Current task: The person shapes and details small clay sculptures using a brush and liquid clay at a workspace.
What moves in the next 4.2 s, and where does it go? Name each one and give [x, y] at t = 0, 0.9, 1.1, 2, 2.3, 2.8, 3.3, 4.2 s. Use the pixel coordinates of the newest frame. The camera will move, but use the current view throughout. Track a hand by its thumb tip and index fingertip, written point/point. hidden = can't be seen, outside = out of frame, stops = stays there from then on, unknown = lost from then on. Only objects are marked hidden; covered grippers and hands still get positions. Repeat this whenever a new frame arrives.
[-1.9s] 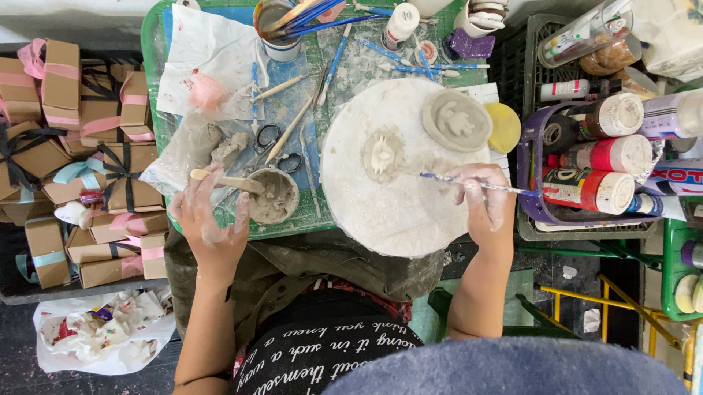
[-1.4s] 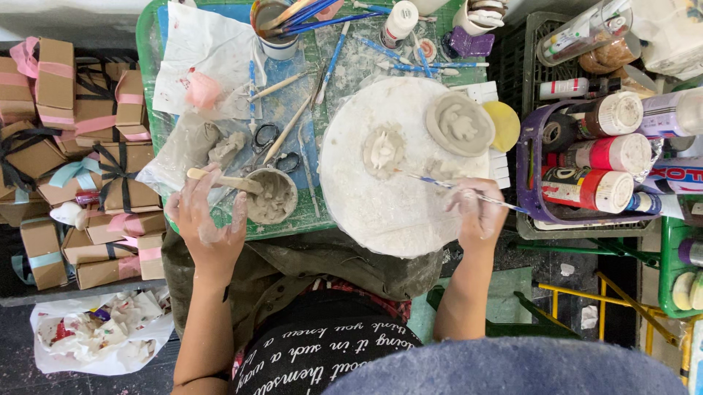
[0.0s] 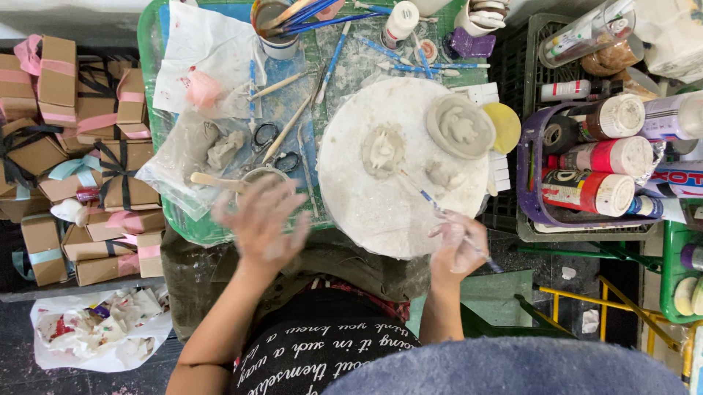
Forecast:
thin blue and white paintbrush: [448, 219] [436, 220] [445, 217] [443, 215] [426, 228] [426, 226] [415, 230] [444, 220]
left hand: [307, 206]/[301, 194] [348, 206]/[351, 181] stops
right hand: [459, 223]/[453, 215] [442, 223]/[435, 215] [451, 219]/[445, 211] [446, 218]/[442, 209] [432, 230]/[430, 222] [428, 227]/[426, 218] [419, 233]/[416, 223] [447, 219]/[439, 212]

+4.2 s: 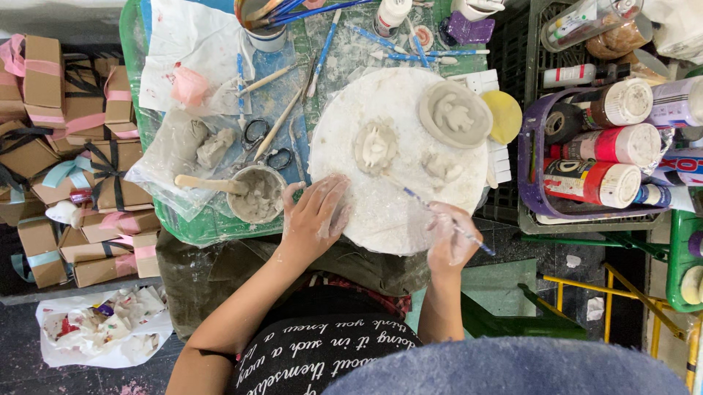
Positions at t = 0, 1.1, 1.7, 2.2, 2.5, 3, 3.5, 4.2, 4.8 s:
thin blue and white paintbrush: [440, 215] [408, 225] [402, 236] [449, 239] [521, 106] outside [441, 233] [427, 227] [425, 233]
left hand: [346, 205]/[344, 181] [353, 213]/[349, 190] [359, 230]/[360, 212] [361, 234]/[361, 219] [344, 224]/[339, 210] [339, 220]/[338, 203] [335, 212]/[334, 204] stops
right hand: [444, 214]/[436, 206] [408, 223]/[407, 215] [404, 235]/[402, 229] [467, 251]/[465, 245] [538, 121]/[544, 124] outside [460, 233]/[449, 231] [445, 235]/[436, 230] [440, 239]/[432, 232]

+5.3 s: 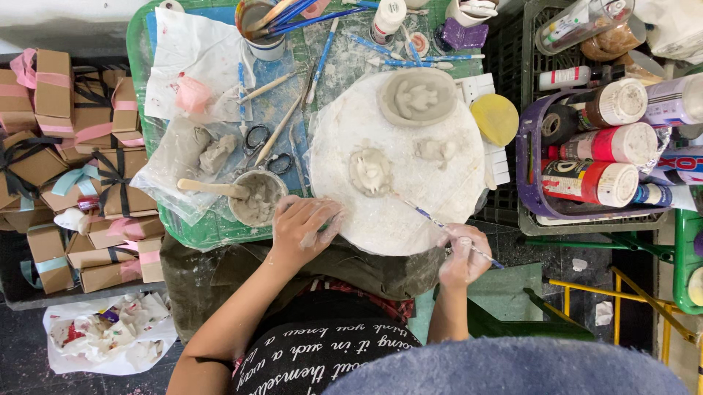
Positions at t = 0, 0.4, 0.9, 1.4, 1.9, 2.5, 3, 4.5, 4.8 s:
thin blue and white paintbrush: [447, 229] [440, 237] [425, 236] [448, 225] [452, 216] [446, 221] [462, 214] [441, 203] [440, 206]
left hand: [340, 214]/[337, 208] [340, 211]/[336, 206] [340, 209]/[336, 203] [336, 205]/[334, 200] [334, 201]/[332, 190] [335, 201]/[333, 191] [334, 202]/[330, 191] [334, 188]/[330, 169] [335, 191]/[331, 172]
right hand: [462, 236]/[454, 230] [450, 238]/[440, 235] [438, 242]/[431, 239] [462, 227]/[452, 226] [464, 222]/[456, 218] [455, 223]/[447, 217] [475, 213]/[467, 214] [462, 209]/[458, 205] [462, 212]/[457, 208]

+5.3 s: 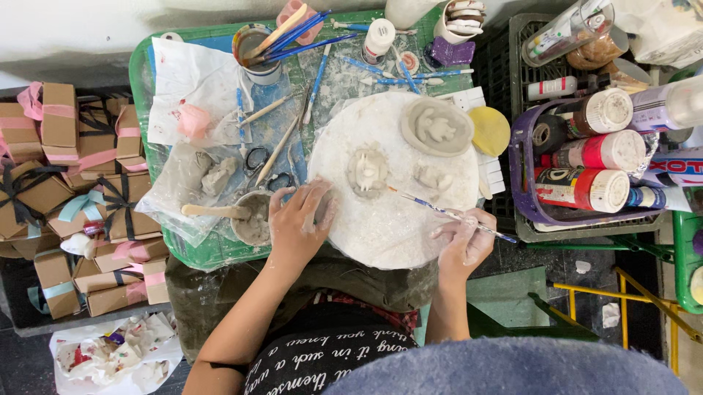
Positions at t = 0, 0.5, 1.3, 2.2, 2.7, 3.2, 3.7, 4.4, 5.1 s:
thin blue and white paintbrush: [451, 214] [438, 208] [458, 203] [445, 209] [441, 217] [443, 220] [454, 214] [436, 236] [480, 212]
left hand: [331, 203]/[326, 184] [332, 200]/[327, 183] [333, 200]/[329, 182] [333, 200]/[328, 181] [333, 199]/[329, 180] [335, 199]/[329, 182] [333, 199]/[328, 181] [336, 206]/[331, 190] [349, 229]/[343, 201]
right hand: [465, 217]/[460, 213] [459, 210]/[455, 206] [476, 205]/[469, 203] [468, 210]/[460, 208] [454, 221]/[448, 215] [454, 223]/[448, 214] [464, 217]/[457, 213] [442, 239]/[431, 237] [492, 217]/[494, 210]

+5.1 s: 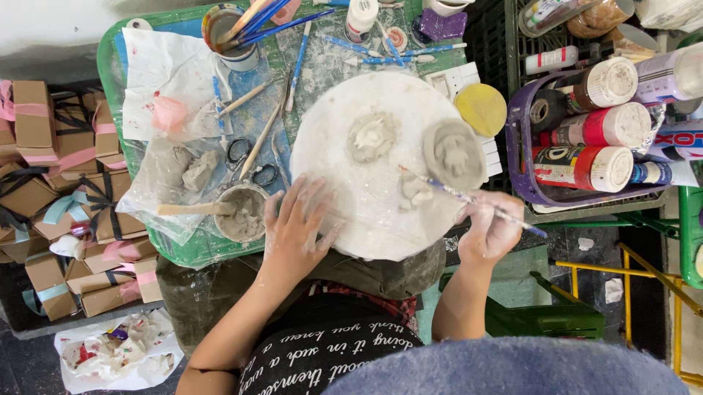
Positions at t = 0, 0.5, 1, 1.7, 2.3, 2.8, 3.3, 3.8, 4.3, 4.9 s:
thin blue and white paintbrush: [471, 201] [432, 181] [459, 185] [473, 166] [469, 167] [503, 28] [475, 107] [453, 168] [461, 166] [461, 176]
right hand: [483, 205]/[486, 198] [444, 185]/[442, 180] [468, 184]/[463, 180] [489, 160]/[482, 160] [478, 162]/[476, 158] [523, 40]/[511, 43] unknown

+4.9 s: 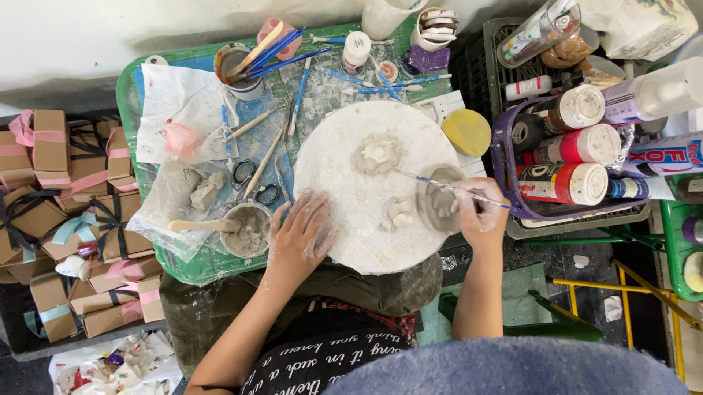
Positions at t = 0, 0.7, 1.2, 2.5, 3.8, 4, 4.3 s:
thin blue and white paintbrush: [453, 190] [431, 187] [449, 185] [465, 171] [387, 232] [308, 248] [284, 247]
left hand: [333, 229]/[329, 204] [332, 229]/[329, 203] [332, 230]/[329, 203] [333, 231]/[328, 207] [294, 252]/[293, 245] [201, 262]/[206, 258] [158, 271]/[158, 270]
right hand: [457, 192]/[458, 189] [435, 190]/[438, 183] [447, 183]/[446, 177] [469, 169]/[472, 169] [393, 235]/[389, 230] [313, 250]/[314, 244] [276, 243]/[279, 237]

